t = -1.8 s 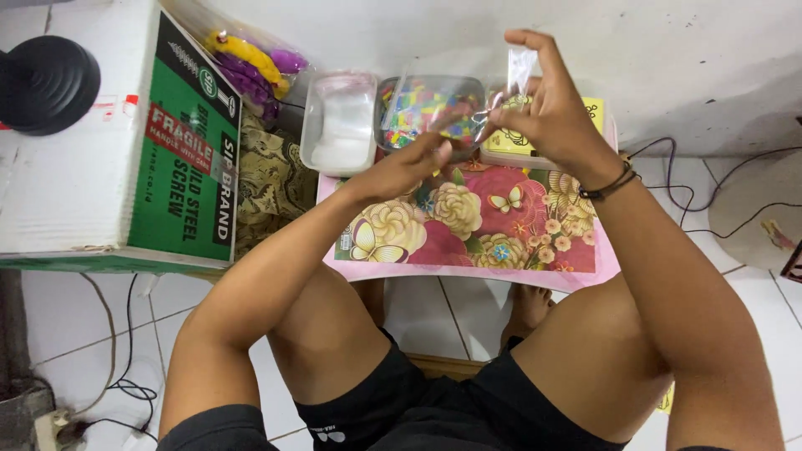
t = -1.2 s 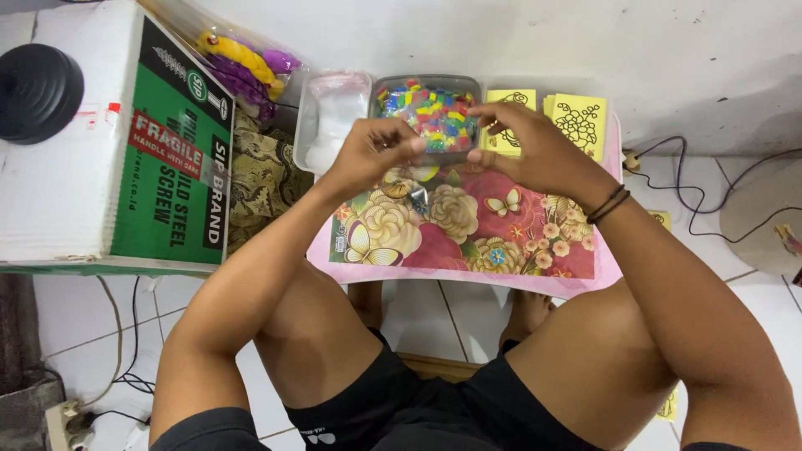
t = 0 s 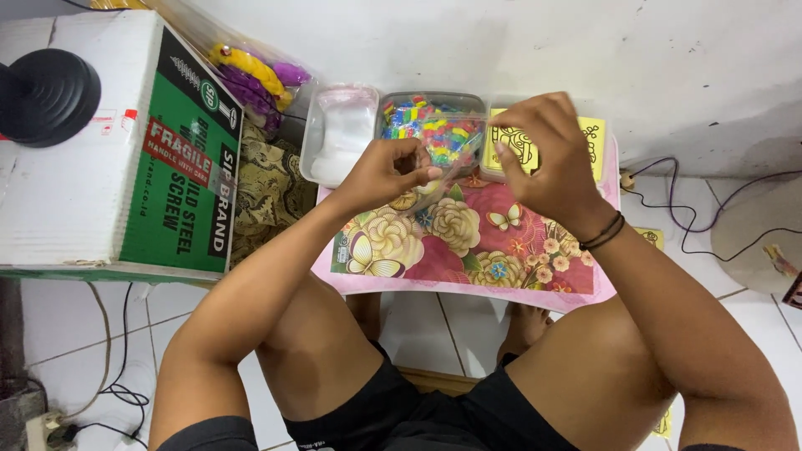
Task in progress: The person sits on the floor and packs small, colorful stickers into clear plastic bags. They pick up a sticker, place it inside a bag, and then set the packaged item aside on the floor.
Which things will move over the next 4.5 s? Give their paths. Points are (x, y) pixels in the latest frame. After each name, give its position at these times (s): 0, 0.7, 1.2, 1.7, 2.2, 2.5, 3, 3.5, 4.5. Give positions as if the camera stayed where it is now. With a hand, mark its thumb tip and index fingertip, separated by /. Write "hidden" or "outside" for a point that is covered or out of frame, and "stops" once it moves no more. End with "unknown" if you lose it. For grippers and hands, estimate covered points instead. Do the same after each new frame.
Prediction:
clear plastic bag: (454, 160) (449, 186) (450, 183) (452, 151) (452, 167) (451, 156) (470, 158) (467, 175) (463, 173)
left hand: (435, 175)/(425, 176) (442, 195)/(430, 180) (410, 133)/(437, 142) (420, 147)/(421, 161) (429, 152)/(422, 162) (427, 152)/(426, 162) (432, 166)/(421, 172) (425, 170)/(423, 168) (426, 168)/(422, 167)
right hand: (497, 141)/(488, 122) (462, 190)/(464, 182) (467, 190)/(479, 189) (484, 173)/(481, 168) (492, 152)/(467, 176) (474, 162)/(450, 169) (529, 121)/(503, 132) (534, 154)/(526, 144) (517, 165)/(517, 142)

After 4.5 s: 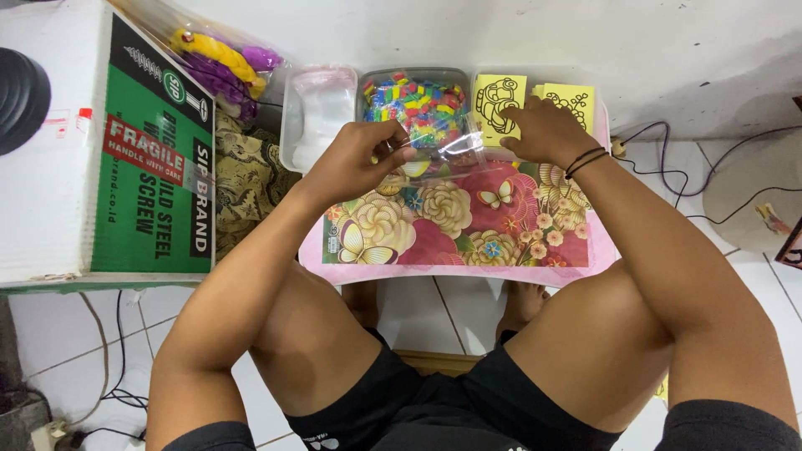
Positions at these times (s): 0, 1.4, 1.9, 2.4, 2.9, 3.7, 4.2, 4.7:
clear plastic bag: (449, 153) (446, 157) (433, 124) (433, 113) (443, 139) (453, 129) (452, 137) (448, 141)
yellow car picture card: (499, 106) (522, 67) (538, 38) (495, 83) (456, 127) (439, 129) (426, 143) (412, 152)
left hand: (409, 151)/(406, 150) (414, 158)/(404, 157) (406, 142)/(397, 150) (401, 130)/(400, 143) (413, 144)/(419, 158) (416, 158)/(424, 149) (416, 157)/(425, 139) (414, 156)/(421, 137)
right hand: (505, 141)/(505, 117) (544, 95)/(575, 7) (570, 67)/(590, 29) (532, 102)/(540, 53) (509, 116)/(496, 94) (500, 117)/(495, 98) (501, 125)/(479, 104) (493, 137)/(482, 120)

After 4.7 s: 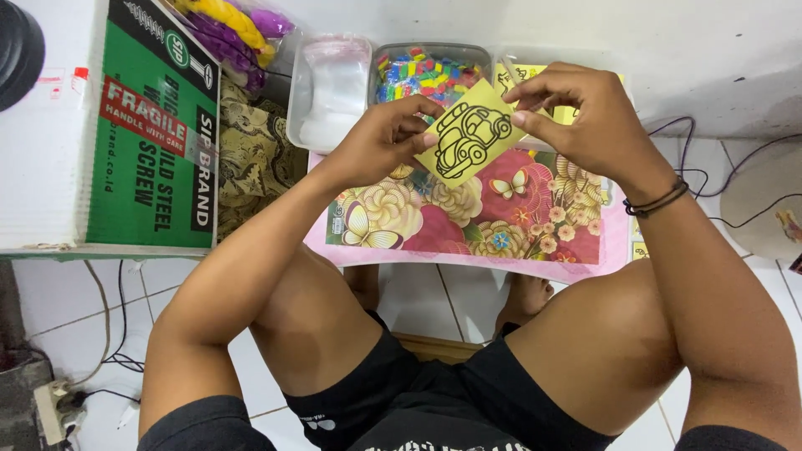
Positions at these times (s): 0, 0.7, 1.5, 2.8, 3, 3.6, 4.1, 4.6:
clear plastic bag: (471, 125) (462, 148) (450, 149) (405, 86) (411, 92) (411, 103) (418, 106) (424, 114)
yellow car picture card: (466, 133) (449, 158) (438, 159) (391, 103) (395, 111) (399, 126) (401, 126) (406, 129)
left hand: (433, 139)/(442, 119) (433, 143)/(442, 126) (426, 142)/(433, 125) (380, 118)/(373, 77) (384, 126)/(373, 69) (386, 135)/(387, 76) (386, 137)/(391, 77) (388, 144)/(403, 82)
right hand: (521, 123)/(510, 104) (492, 151)/(493, 140) (494, 157)/(476, 136) (494, 113)/(481, 92) (472, 133)/(470, 115) (457, 149)/(446, 139) (473, 125)/(452, 118) (532, 75)/(520, 57)

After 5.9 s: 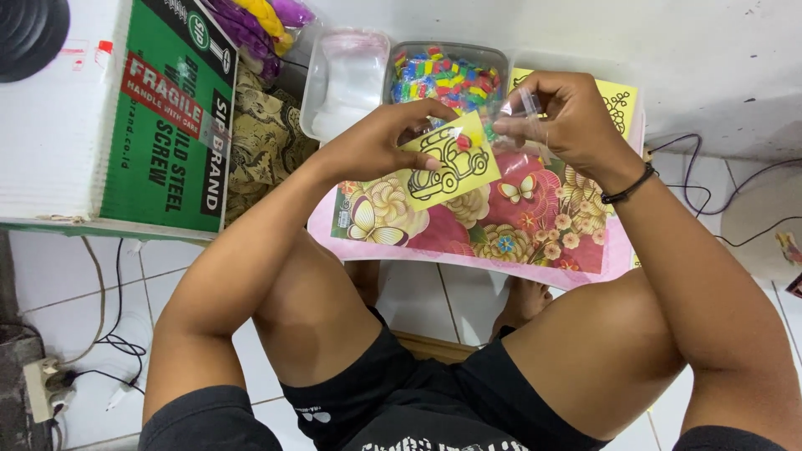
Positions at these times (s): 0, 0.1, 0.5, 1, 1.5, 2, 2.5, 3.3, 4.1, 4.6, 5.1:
clear plastic bag: (474, 148) (475, 148) (472, 156) (477, 166) (487, 150) (485, 156) (466, 143) (456, 125) (455, 132) (458, 134) (464, 117)
yellow car picture card: (450, 162) (453, 161) (452, 165) (452, 175) (466, 154) (465, 160) (459, 147) (445, 128) (444, 134) (445, 135) (451, 124)
strip of small colorful packets: (476, 138) (474, 139) (471, 152) (465, 166) (454, 143) (446, 145) (438, 128) (424, 110) (426, 116) (427, 117) (425, 107)
left hand: (435, 170)/(451, 121) (436, 169)/(452, 119) (444, 167)/(466, 124) (443, 173)/(469, 116) (442, 155)/(450, 131) (441, 157)/(447, 135) (433, 145)/(440, 123) (417, 125)/(426, 102) (420, 130)/(426, 106) (421, 130)/(428, 106) (423, 123)/(426, 99)
right hand: (500, 130)/(510, 116) (497, 135)/(514, 105) (489, 143)/(485, 136) (478, 166)/(474, 156) (477, 140)/(495, 139) (474, 145)/(479, 132) (490, 110)/(487, 121) (442, 192)/(422, 166) (437, 184)/(433, 177) (429, 177)/(427, 169) (433, 177)/(427, 169)

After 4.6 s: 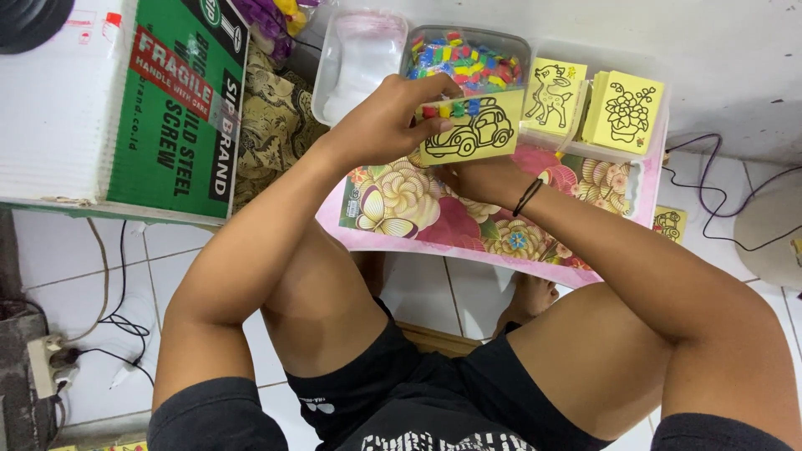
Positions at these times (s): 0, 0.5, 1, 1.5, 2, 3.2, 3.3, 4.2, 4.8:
clear plastic bag: (482, 128) (491, 111) (489, 94) (514, 117) (515, 127) (511, 83) (503, 67) (506, 136) (501, 128)
yellow car picture card: (469, 129) (476, 117) (474, 102) (492, 127) (489, 137) (499, 98) (493, 83) (507, 138) (502, 131)
strip of small colorful packets: (451, 109) (451, 98) (445, 83) (460, 106) (462, 117) (460, 94) (453, 90) (473, 150) (471, 145)
thin small stick: hidden hidden (592, 34) (611, 116) hidden hidden hidden hidden hidden
left hand: (444, 123)/(454, 97) (447, 116)/(452, 90) (446, 107)/(449, 81) (462, 130)/(468, 109) (461, 140)/(469, 120) (465, 122)/(462, 89) (466, 118)/(462, 76) (471, 102)/(478, 112) (471, 105)/(478, 113)
right hand: (443, 170)/(441, 162) (450, 171)/(443, 163) (614, 54)/(623, 54) (589, 110)/(599, 94) (549, 143)/(554, 131) (712, 29)/(631, 6) (663, 42)/outside (557, 99)/(597, 13) (537, 108)/(537, 101)

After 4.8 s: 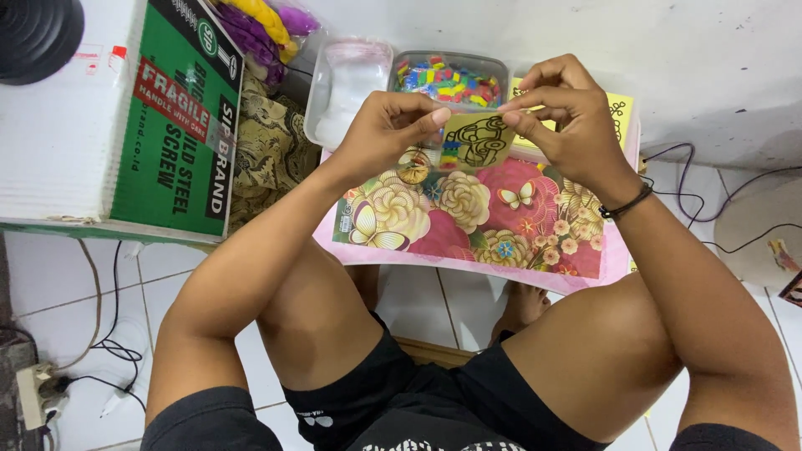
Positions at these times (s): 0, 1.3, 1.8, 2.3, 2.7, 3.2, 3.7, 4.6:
clear plastic bag: (475, 138) (462, 145) (459, 135) (461, 148) (461, 118) (475, 141) (475, 138) (510, 125)
yellow car picture card: (476, 140) (465, 147) (460, 139) (462, 151) (464, 119) (479, 141) (478, 138) (511, 125)
strip of small colorful packets: (449, 154) (433, 155) (441, 130) (447, 136) (436, 117) (451, 159) (452, 158) (490, 147)
left hand: (445, 117)/(453, 125) (439, 104)/(448, 79) (433, 130)/(441, 118) (439, 138)/(450, 117) (434, 130)/(428, 105) (446, 138)/(420, 144) (449, 139)/(424, 145) (439, 182)/(442, 176)
right hand: (507, 119)/(506, 112) (500, 140)/(503, 120) (496, 150)/(490, 131) (490, 145)/(503, 135) (504, 131)/(501, 107) (520, 123)/(514, 79) (515, 119)/(516, 88) (542, 114)/(542, 111)

